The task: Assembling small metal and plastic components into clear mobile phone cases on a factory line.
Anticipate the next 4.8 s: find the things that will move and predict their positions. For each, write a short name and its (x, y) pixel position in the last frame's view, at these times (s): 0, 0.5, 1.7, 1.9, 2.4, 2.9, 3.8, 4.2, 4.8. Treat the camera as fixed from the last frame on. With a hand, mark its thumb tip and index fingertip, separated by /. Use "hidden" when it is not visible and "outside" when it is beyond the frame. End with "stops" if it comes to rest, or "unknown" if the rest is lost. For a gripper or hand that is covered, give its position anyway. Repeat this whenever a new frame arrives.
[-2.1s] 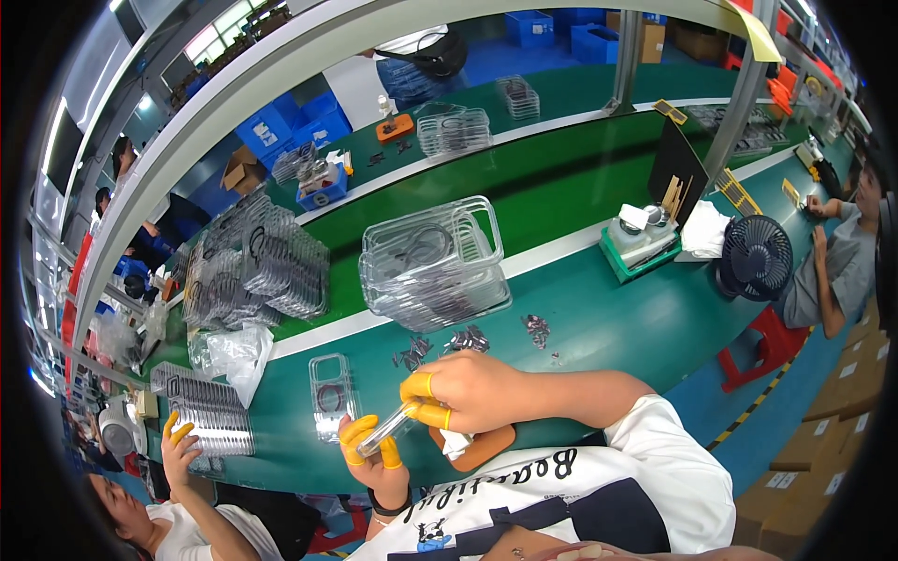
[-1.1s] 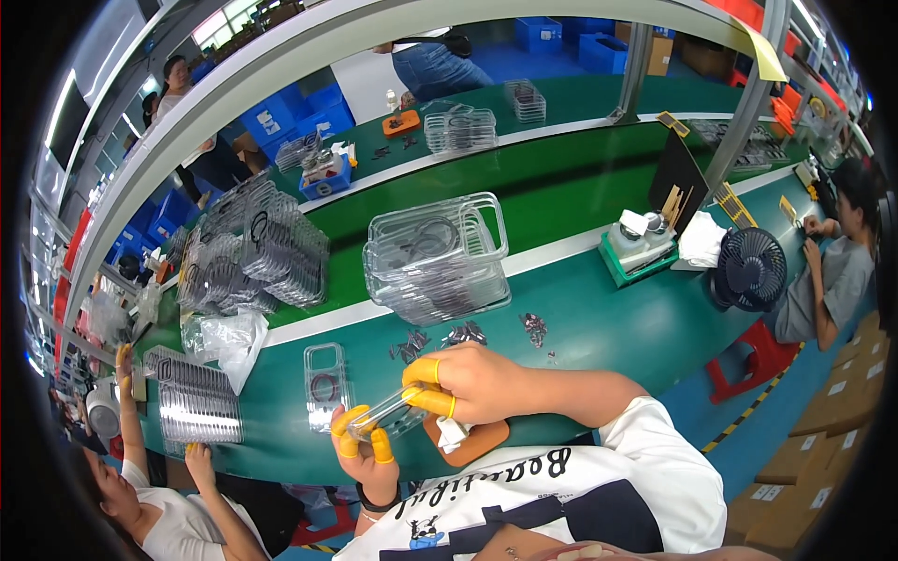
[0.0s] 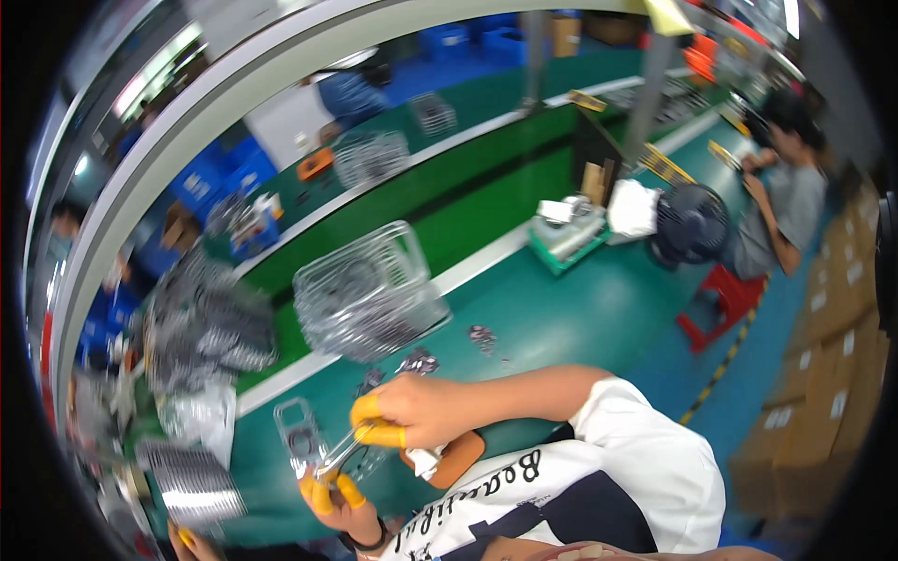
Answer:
clear phone case with magnetic ring: (348, 452) (294, 484) (371, 463) (378, 459) (381, 463) (380, 469) (374, 468) (368, 474) (349, 476)
short dark metal button: hidden hidden hidden hidden (506, 359) (502, 361) (533, 350) (530, 349) hidden
left hand: (343, 479)/(323, 471) (303, 479)/(308, 472) (379, 459)/(407, 441) (384, 459)/(411, 444) (385, 463)/(414, 448) (391, 472)/(419, 449) (393, 480)/(407, 466) (376, 473)/(393, 472) (355, 473)/(379, 473)
right hand: (371, 445)/(361, 426) (504, 354)/(503, 339) (509, 363)/(511, 351) (509, 362)/(511, 353) (515, 368)/(515, 359) (511, 363)/(513, 358) (515, 351)/(516, 349) stops

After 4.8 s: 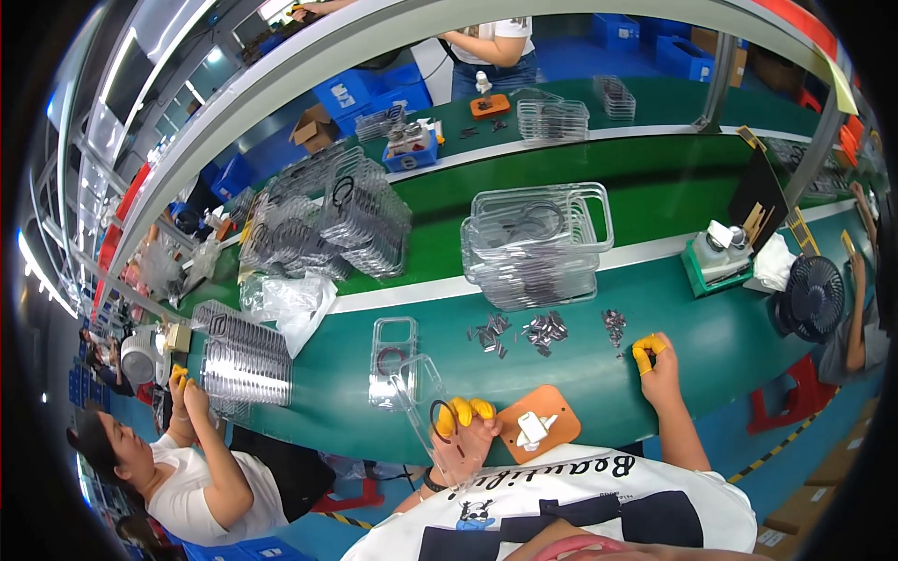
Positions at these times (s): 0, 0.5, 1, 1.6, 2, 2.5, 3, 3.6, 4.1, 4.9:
clear phone case with magnetic ring: (432, 412) (440, 413) (449, 417) (451, 416) (452, 416) (452, 418) (448, 423) stops
left hand: (441, 411)/(464, 419) (443, 412)/(469, 421) (447, 414)/(477, 422) (448, 415)/(480, 423) (450, 411)/(480, 422) (452, 411)/(480, 423) (447, 417)/(476, 430) stops
right hand: (635, 352)/(639, 350) (637, 351)/(639, 349) (639, 350)/(641, 349) (638, 351)/(641, 350) (639, 350)/(641, 349) (653, 340)/(654, 338) stops

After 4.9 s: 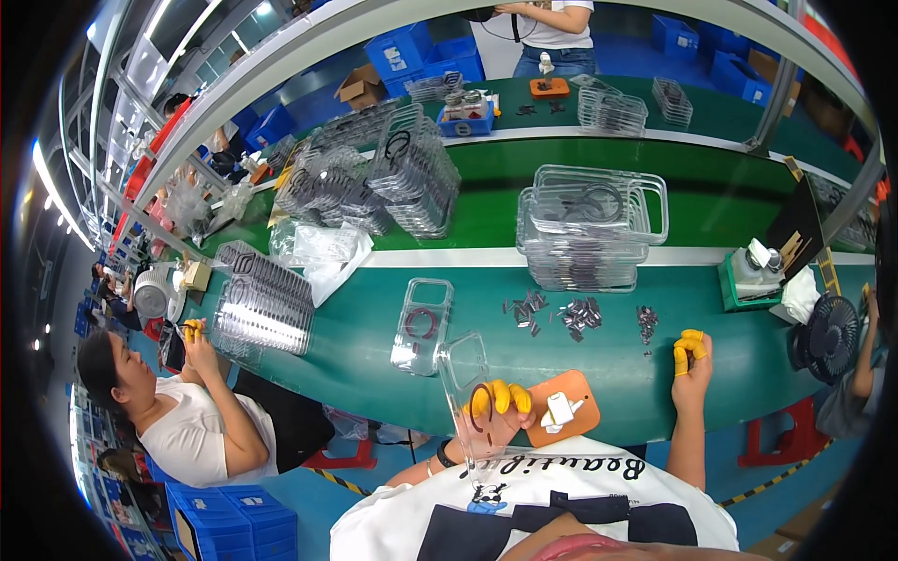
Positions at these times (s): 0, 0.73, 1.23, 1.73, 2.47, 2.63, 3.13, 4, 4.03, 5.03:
clear phone case with magnetic ring: (471, 396) (474, 394) (471, 394) (405, 386) (423, 400) (452, 396) (458, 401) (538, 409) (539, 409) (498, 354)
left hand: (473, 389)/(499, 408) (477, 392)/(503, 408) (473, 390)/(501, 408) (390, 378)/(429, 382) (406, 387)/(437, 391) (452, 382)/(477, 396) (443, 392)/(466, 389) (532, 390)/(557, 395) (534, 390)/(557, 397) (464, 375)/(452, 354)
right hand: (676, 349)/(678, 346) (676, 348)/(678, 344) (679, 348)/(681, 346) (685, 347)/(685, 344) (678, 350)/(682, 346) (653, 350)/(660, 347) (588, 388)/(595, 377) (580, 405)/(585, 394) (578, 408)/(583, 397) (571, 423)/(571, 407)

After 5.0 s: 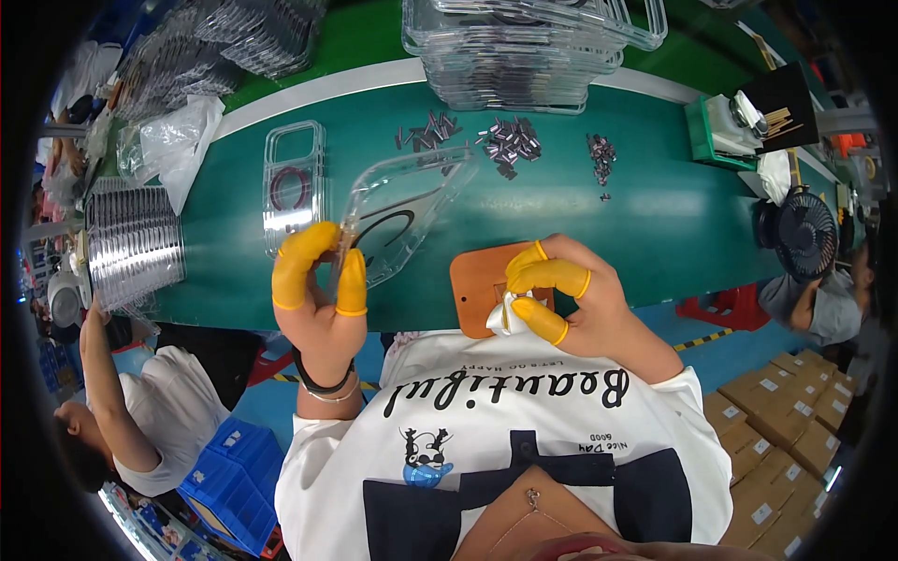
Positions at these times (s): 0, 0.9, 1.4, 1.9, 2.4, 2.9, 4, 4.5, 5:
clear phone case with magnetic ring: (397, 217) (497, 279) (492, 283) (495, 285) (457, 248) (433, 232) (449, 244) (494, 280) (498, 277)
oblong dark metal button: hidden hidden hidden hidden hidden (527, 195) (525, 298) (543, 300) hidden
left hand: (353, 259)/(327, 233) (465, 330)/(488, 311) (464, 330)/(480, 310) (458, 328)/(485, 321) (398, 299)/(405, 273) (373, 281)/(361, 259) (392, 286)/(387, 260) (457, 334)/(495, 318) (464, 329)/(495, 319)
right hand: (521, 307)/(519, 287) (535, 319)/(540, 274) (534, 315)/(534, 279) (529, 317)/(531, 289) (546, 189)/(533, 169) (545, 205)/(534, 190) (519, 315)/(508, 264) (547, 324)/(553, 280) (545, 310)/(552, 284)

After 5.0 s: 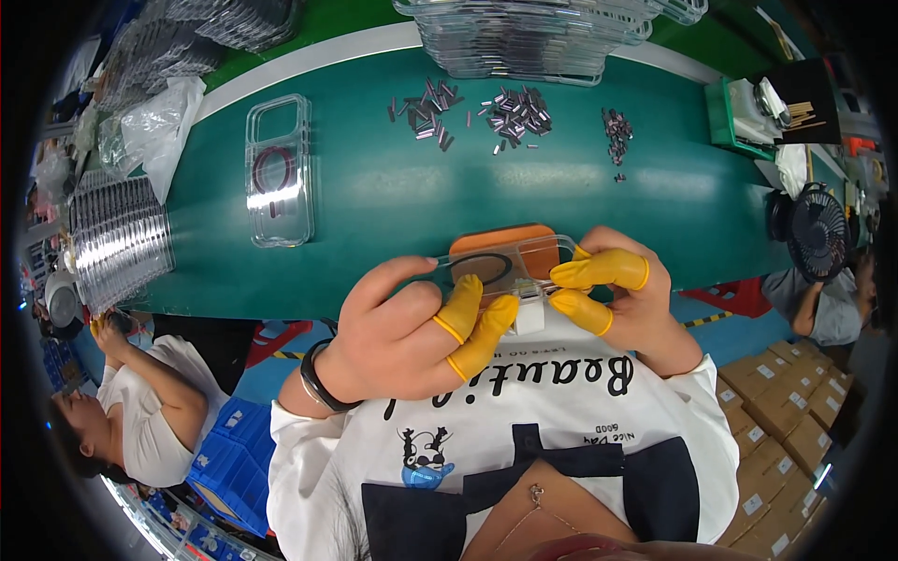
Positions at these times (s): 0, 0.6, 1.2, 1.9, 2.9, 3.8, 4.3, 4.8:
clear phone case with magnetic ring: (502, 269) (505, 270) (430, 224) (467, 233) (510, 272) (485, 224) (482, 191) (484, 180)
short dark metal button: hidden hidden hidden hidden hidden hidden (518, 141) (545, 176)
oblong dark metal button: hidden hidden hidden hidden hidden (534, 229) (511, 178) (532, 209)
oblong dark metal button: (532, 146) (532, 146) (531, 200) (525, 300) (550, 293) (501, 283) (485, 246) (504, 266)
left hand: (464, 326)/(498, 318) (431, 312)/(458, 296) (355, 283)/(345, 253) (387, 280)/(391, 250) (474, 322)/(496, 317) (467, 329)/(450, 216) (508, 313)/(452, 154) (508, 300)/(431, 162)
right hand: (553, 305)/(563, 278) (557, 178)/(555, 160) (542, 202)/(543, 185) (530, 315)/(526, 275) (560, 309)/(575, 271) (548, 256)/(555, 168) (511, 238)/(506, 204) (511, 264)/(517, 220)

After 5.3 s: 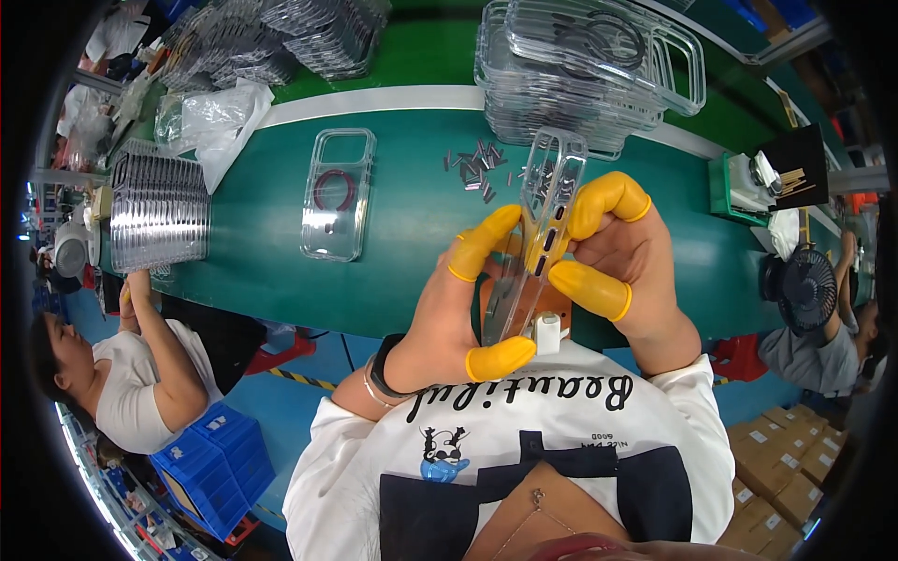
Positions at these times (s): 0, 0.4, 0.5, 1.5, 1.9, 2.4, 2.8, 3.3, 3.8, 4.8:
clear phone case with magnetic ring: (533, 241) (534, 227) (534, 231) (551, 253) (554, 253) (545, 245) (550, 255) (552, 255) (557, 266) (549, 264)
short dark metal button: (560, 212) (577, 226) (571, 224) (578, 236) (580, 235) (577, 241) (578, 247) (583, 252) (580, 255) (568, 254)
oblong dark metal button: (550, 238) (567, 248) (559, 248) (565, 262) (568, 261) (565, 264) (565, 272) (570, 277) (565, 278) (554, 277)
oblong dark metal button: (540, 265) (556, 269) (549, 272) (553, 286) (554, 285) (553, 286) (553, 294) (558, 299) (550, 300) (542, 298)
left hand: (529, 346)/(506, 219) (535, 325)/(496, 212) (533, 324)/(494, 211) (536, 352)/(521, 238) (539, 361)/(527, 239) (538, 348)/(508, 226) (533, 367)/(523, 244) (534, 365)/(524, 246) (526, 363)/(527, 254) (520, 358)/(521, 250)
right hand: (554, 283)/(574, 223) (561, 287)/(598, 219) (562, 288)/(594, 217) (583, 273)/(622, 221) (587, 278)/(626, 225) (578, 286)/(620, 221) (584, 291)/(618, 225) (601, 260)/(630, 196) (594, 274)/(633, 224) (588, 271)/(624, 207)

